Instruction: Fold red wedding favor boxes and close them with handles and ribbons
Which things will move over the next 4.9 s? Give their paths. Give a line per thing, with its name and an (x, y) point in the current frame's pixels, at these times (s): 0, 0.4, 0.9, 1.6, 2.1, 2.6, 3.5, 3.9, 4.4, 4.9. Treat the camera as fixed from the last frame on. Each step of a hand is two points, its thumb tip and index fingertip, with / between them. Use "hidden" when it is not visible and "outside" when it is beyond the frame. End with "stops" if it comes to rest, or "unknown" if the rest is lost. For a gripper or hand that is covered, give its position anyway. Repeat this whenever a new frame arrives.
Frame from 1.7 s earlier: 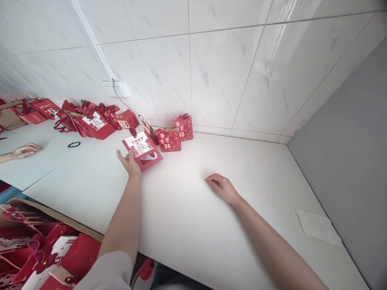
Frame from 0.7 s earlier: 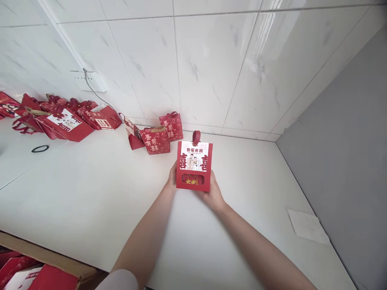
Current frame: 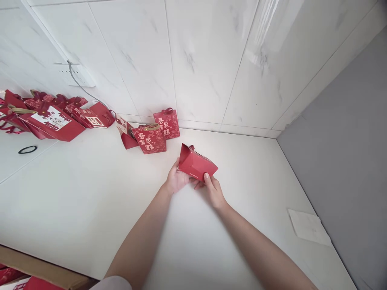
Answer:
red wedding favor box with window and white couple label: (197, 164) (198, 164) (197, 163) (200, 157) (203, 156) (200, 161) stops
left hand: (179, 156)/(199, 157) (178, 156)/(201, 156) (181, 160)/(200, 165) (193, 164)/(189, 151) (180, 158)/(186, 150) (182, 159)/(190, 155) (183, 158)/(191, 155) (183, 158)/(192, 156) (194, 173)/(187, 150) (188, 166)/(196, 155)
right hand: (206, 173)/(195, 179) (208, 172)/(196, 177) (208, 172)/(196, 178) (215, 166)/(200, 166) (217, 166)/(201, 169) (211, 171)/(209, 156) (214, 166)/(207, 158) (209, 168)/(210, 155) (203, 177)/(206, 160) (205, 175)/(205, 158)

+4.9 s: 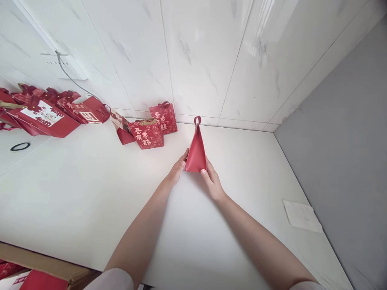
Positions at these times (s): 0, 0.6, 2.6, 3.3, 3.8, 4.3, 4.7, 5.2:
red wedding favor box with window and white couple label: (197, 152) (200, 152) (202, 150) (206, 158) (202, 160) (195, 153) (198, 149) (198, 151)
left hand: (185, 160)/(192, 150) (192, 166)/(196, 149) (188, 160)/(197, 153) (200, 177)/(197, 154) (200, 176)/(197, 153) (178, 157)/(188, 149) (180, 153)/(188, 145) (184, 154)/(190, 150)
right hand: (202, 169)/(202, 152) (204, 166)/(203, 152) (201, 169)/(215, 150) (217, 162)/(229, 146) (220, 159)/(220, 153) (203, 165)/(208, 150) (202, 166)/(207, 149) (211, 161)/(204, 152)

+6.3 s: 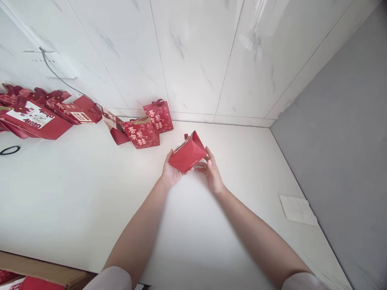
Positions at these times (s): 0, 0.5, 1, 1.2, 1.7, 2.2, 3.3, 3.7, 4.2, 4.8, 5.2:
red wedding favor box with window and white couple label: (188, 153) (195, 149) (178, 150) (187, 154) (186, 143) (189, 154) (189, 171) (187, 174) (186, 175) stops
left hand: (174, 149)/(189, 151) (192, 166)/(194, 155) (191, 166)/(187, 153) (193, 166)/(188, 153) (182, 154)/(177, 143) (172, 152)/(172, 142) (176, 152)/(178, 145) (180, 154)/(184, 154) (179, 159)/(183, 160) (180, 165)/(186, 162) (180, 164)/(186, 166)
right hand: (209, 160)/(206, 147) (220, 155)/(205, 146) (217, 156)/(202, 150) (216, 156)/(201, 150) (215, 157)/(211, 148) (204, 159)/(201, 153) (215, 146)/(210, 144) (197, 157)/(190, 159) (197, 163)/(192, 166) (199, 164)/(194, 167) (195, 164)/(194, 167)

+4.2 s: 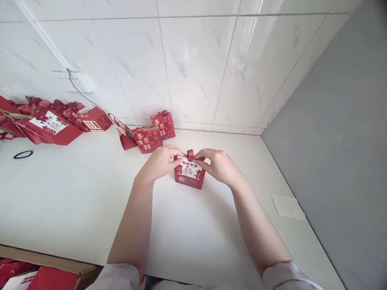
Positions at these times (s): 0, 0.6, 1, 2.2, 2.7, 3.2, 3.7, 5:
red wedding favor box with window and white couple label: (190, 172) (190, 174) (190, 173) (194, 190) (193, 188) (194, 186) (195, 185) (192, 176)
left hand: (183, 158)/(187, 160) (185, 162)/(190, 161) (185, 162)/(189, 164) (194, 163)/(192, 168) (195, 161)/(191, 169) (191, 160)/(189, 167) (191, 164)/(185, 170) (186, 165)/(190, 167)
right hand: (199, 161)/(195, 163) (200, 162)/(196, 164) (197, 162)/(196, 165) (196, 155)/(201, 157) (198, 156)/(201, 157) (199, 162)/(194, 157) (199, 161)/(192, 158) (202, 166)/(192, 165)

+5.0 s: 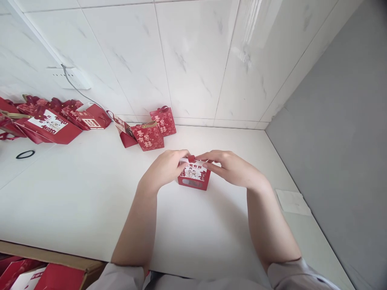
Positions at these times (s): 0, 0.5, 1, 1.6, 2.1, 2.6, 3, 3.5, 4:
red wedding favor box with window and white couple label: (194, 174) (197, 156) (194, 148) (198, 149) (198, 150) (199, 145) (194, 145) (197, 151) (196, 148)
left hand: (188, 163)/(192, 164) (187, 152)/(188, 149) (182, 147)/(185, 141) (188, 148)/(191, 143) (190, 148)/(194, 150) (189, 148)/(196, 148) (179, 145)/(190, 143) (181, 147)/(190, 145) (181, 146)/(192, 148)
right hand: (205, 163)/(194, 163) (207, 149)/(214, 135) (205, 156)/(210, 145) (193, 161)/(192, 147) (192, 162)/(192, 149) (195, 160)/(194, 152) (204, 156)/(205, 149) (201, 157)/(198, 155) (200, 156)/(200, 148)

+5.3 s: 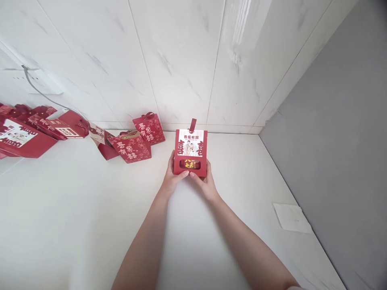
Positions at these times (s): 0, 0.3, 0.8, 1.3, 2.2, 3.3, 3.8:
red wedding favor box with window and white couple label: (190, 153) (185, 155) (186, 159) (190, 163) (191, 155) (186, 157) (188, 156)
left hand: (188, 171)/(178, 152) (188, 174)/(180, 156) (190, 176)/(182, 159) (191, 178)/(185, 160) (176, 160)/(179, 158) (170, 159)/(183, 160) (178, 162)/(184, 160)
right hand: (192, 173)/(200, 155) (190, 176)/(197, 157) (196, 175)/(200, 162) (200, 177)/(201, 167) (204, 166)/(205, 157) (193, 170)/(196, 157) (193, 170)/(195, 159)

